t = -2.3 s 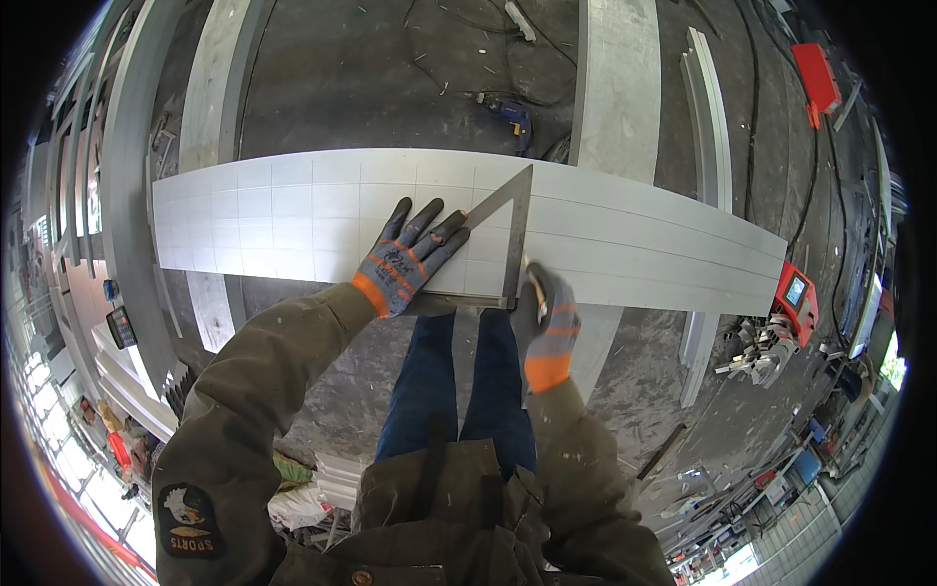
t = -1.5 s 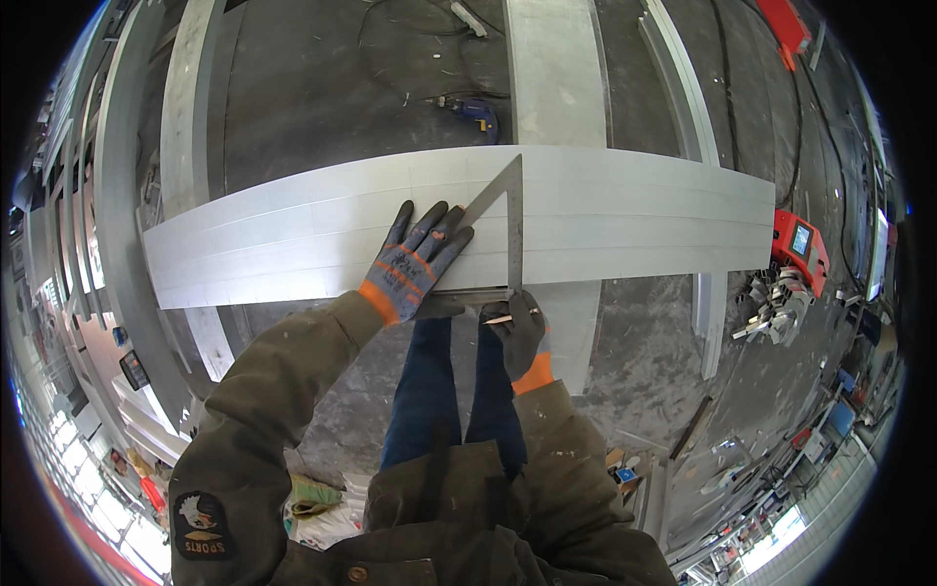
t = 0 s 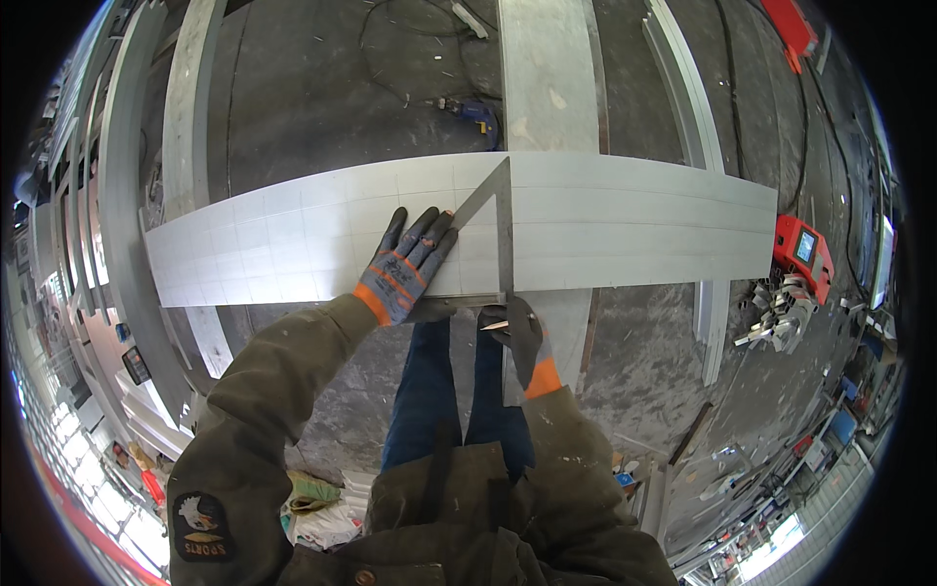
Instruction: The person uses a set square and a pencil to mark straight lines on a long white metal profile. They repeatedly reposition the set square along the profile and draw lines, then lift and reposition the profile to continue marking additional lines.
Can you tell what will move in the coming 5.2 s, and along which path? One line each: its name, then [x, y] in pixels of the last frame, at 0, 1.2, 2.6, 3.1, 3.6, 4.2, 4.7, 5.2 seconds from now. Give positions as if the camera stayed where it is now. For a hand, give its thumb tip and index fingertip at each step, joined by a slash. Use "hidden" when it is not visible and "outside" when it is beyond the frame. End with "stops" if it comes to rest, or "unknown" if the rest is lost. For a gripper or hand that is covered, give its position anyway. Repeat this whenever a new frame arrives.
metal triangular set square: [482, 245] [486, 246] [520, 245] [518, 244] [526, 242] [526, 243] [527, 243] [554, 242]
wooden pencil: [496, 325] [542, 240] [529, 330] [533, 329] [587, 203] [577, 211] [574, 273] [568, 324]
left hand: [453, 312]/[451, 229] [456, 306]/[457, 229] [489, 307]/[498, 228] [492, 311]/[500, 226] [492, 300]/[503, 225] [494, 296]/[508, 225] [489, 296]/[503, 226] [530, 306]/[539, 226]
right hand: [508, 303]/[495, 305] [534, 237]/[534, 218] [539, 302]/[527, 300] [547, 305]/[532, 301] [580, 199]/[581, 177] [572, 208]/[573, 190] [547, 345]/[547, 334] [578, 296]/[566, 299]

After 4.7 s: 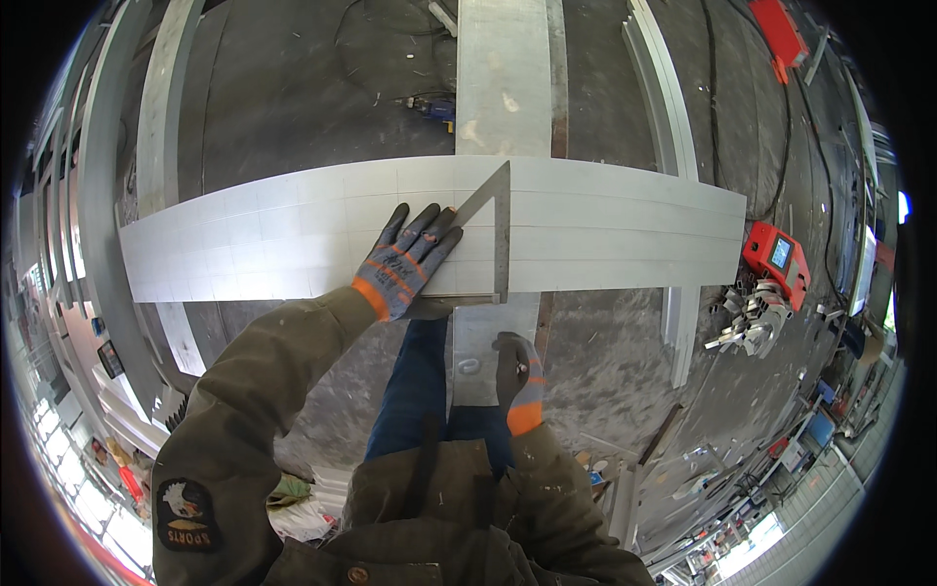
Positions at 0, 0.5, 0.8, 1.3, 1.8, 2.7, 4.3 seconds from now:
metal triangular set square: [479, 245] [507, 244] [508, 241] [504, 241] [509, 245] [518, 243] [545, 240]
wooden pencil: [525, 275] [521, 326] [522, 325] [518, 325] [542, 327] [570, 200] [558, 317]
left hand: [441, 296]/[454, 228] [481, 308]/[490, 228] [480, 309]/[488, 218] [474, 307]/[481, 220] [477, 310]/[487, 224] [488, 312]/[496, 226] [518, 296]/[529, 216]
right hand: [499, 346]/[501, 336] [532, 299]/[520, 301] [532, 295]/[519, 297] [525, 296]/[515, 299] [543, 315]/[532, 318] [568, 203]/[567, 177] [569, 289]/[560, 301]

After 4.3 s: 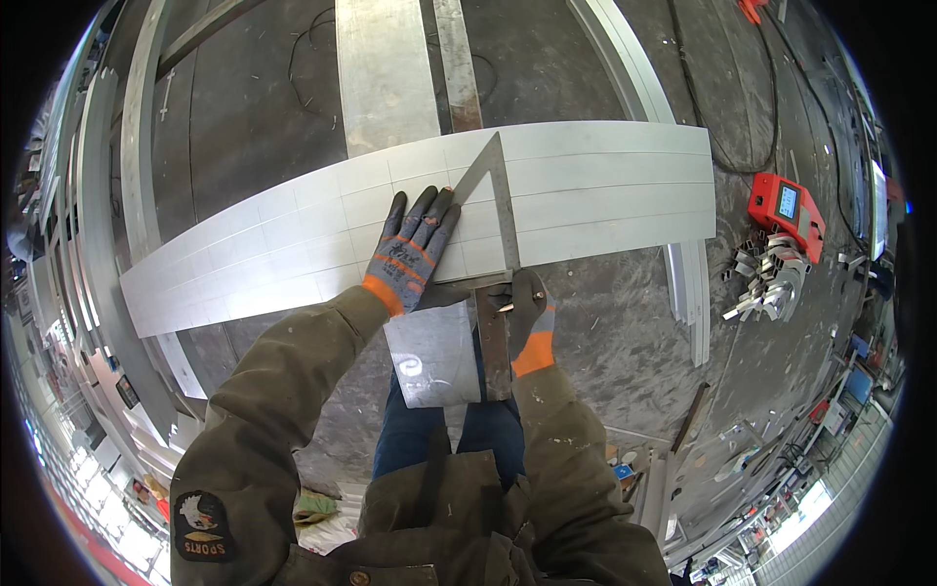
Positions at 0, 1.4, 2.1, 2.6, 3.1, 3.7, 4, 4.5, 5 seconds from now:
metal triangular set square: [479, 226] [484, 226] [486, 224] [487, 223] [487, 222] [522, 217] stops
wooden pencil: [509, 306] [543, 302] [542, 170] [556, 253] hidden hidden hidden hidden hidden
left hand: [461, 289]/[452, 204] [455, 281]/[454, 209] [444, 253]/[461, 206] unknown
right hand: [518, 274]/[509, 288] [544, 282]/[531, 288] [526, 161]/[525, 149] [552, 246]/[547, 233] [525, 276]/[515, 284] [557, 263]/[548, 267] [555, 265]/[546, 270] [556, 265]/[545, 270] [601, 249]/[590, 244]

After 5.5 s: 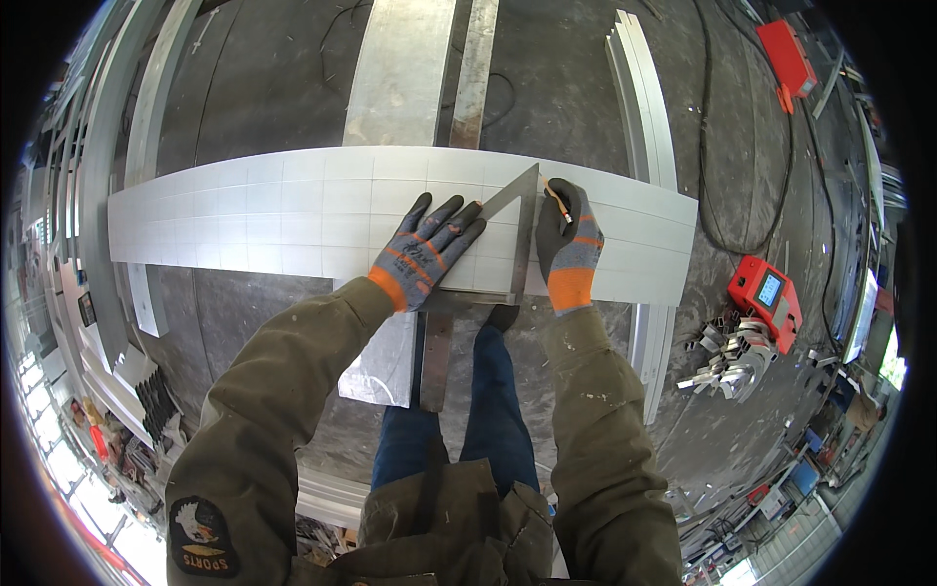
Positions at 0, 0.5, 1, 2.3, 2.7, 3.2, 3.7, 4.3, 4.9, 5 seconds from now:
metal triangular set square: [499, 243] [499, 243] [496, 242] [532, 248] stops
wooden pencil: [558, 202] [553, 241] hidden [534, 325] [537, 327] [608, 228] [595, 204] [568, 341] [533, 332] [538, 333]
left hand: [458, 288]/[480, 218] [456, 286]/[480, 217] [458, 289]/[477, 217] [474, 271]/[518, 221] [477, 271]/[519, 222] [476, 274]/[519, 221] [483, 265]/[522, 221] [483, 262]/[518, 222] [485, 286]/[509, 222] [498, 294]/[518, 225]
right hand: [555, 204]/[554, 183] [551, 244]/[553, 221] [522, 321]/[516, 321] [549, 299]/[542, 312] [555, 306]/[541, 308] [602, 225]/[605, 210] [590, 211]/[595, 185] [562, 346]/[568, 324] [544, 299]/[531, 301] [551, 301]/[538, 305]

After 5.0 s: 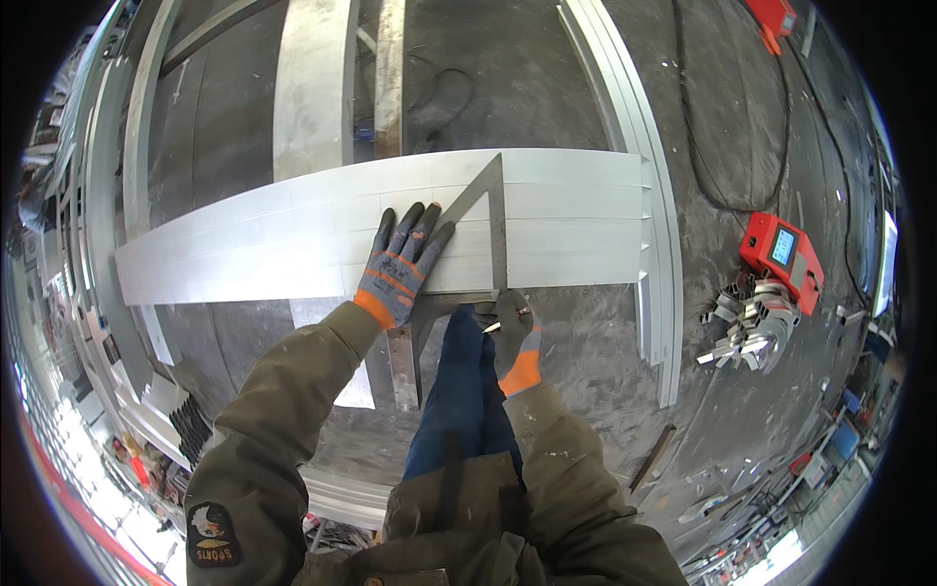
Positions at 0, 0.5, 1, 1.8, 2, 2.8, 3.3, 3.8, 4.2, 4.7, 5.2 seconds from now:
metal triangular set square: [473, 242] [508, 247] [509, 248] [506, 247] [506, 247] [507, 249] [512, 247] [515, 247] [514, 247] [504, 246] [549, 243]
wooden pencil: [493, 327] [524, 329] [525, 330] [524, 330] [524, 330] [526, 332] [606, 260] [565, 190] [562, 294] [524, 327] [563, 324]
left hand: [444, 293]/[447, 221] [489, 308]/[489, 222] [489, 309]/[490, 225] [485, 310]/[486, 225] [485, 308]/[485, 225] [480, 302]/[487, 226] [486, 304]/[490, 226] [482, 293]/[493, 226] [479, 292]/[492, 226] [485, 302]/[487, 225] [531, 299]/[538, 222]
right hand: [503, 293]/[491, 298] [534, 296]/[526, 311] [536, 299]/[527, 309] [534, 296]/[526, 309] [535, 295]/[526, 310] [537, 298]/[525, 309] [579, 241]/[575, 235] [571, 185]/[560, 174] [554, 308]/[570, 275] [533, 301]/[519, 308] [575, 294]/[562, 303]

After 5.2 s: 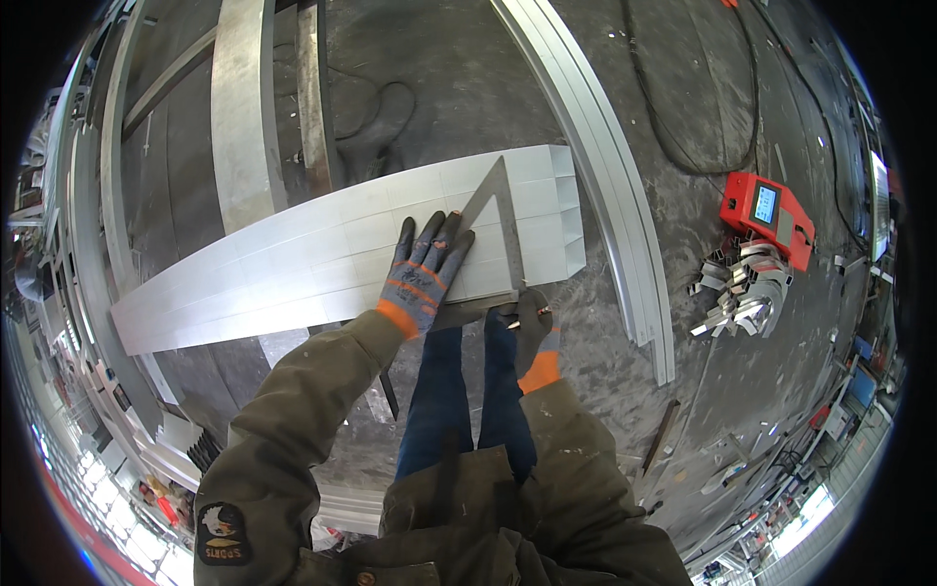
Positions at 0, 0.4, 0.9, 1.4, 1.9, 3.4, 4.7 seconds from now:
wooden pencil: [515, 325] [507, 328] hidden hidden hidden [529, 189] [562, 135]
left hand: [473, 306]/[465, 230] [462, 313]/[454, 231] [434, 283]/[450, 231] [445, 289]/[448, 231] [457, 299]/[450, 231] [471, 307]/[460, 229] [472, 309]/[460, 233]
right hand: [524, 293]/[512, 303] [513, 296]/[502, 307] [527, 308]/[520, 298] [520, 294]/[507, 302] [512, 291]/[501, 303] [534, 193]/[522, 171] [557, 164]/[542, 140]

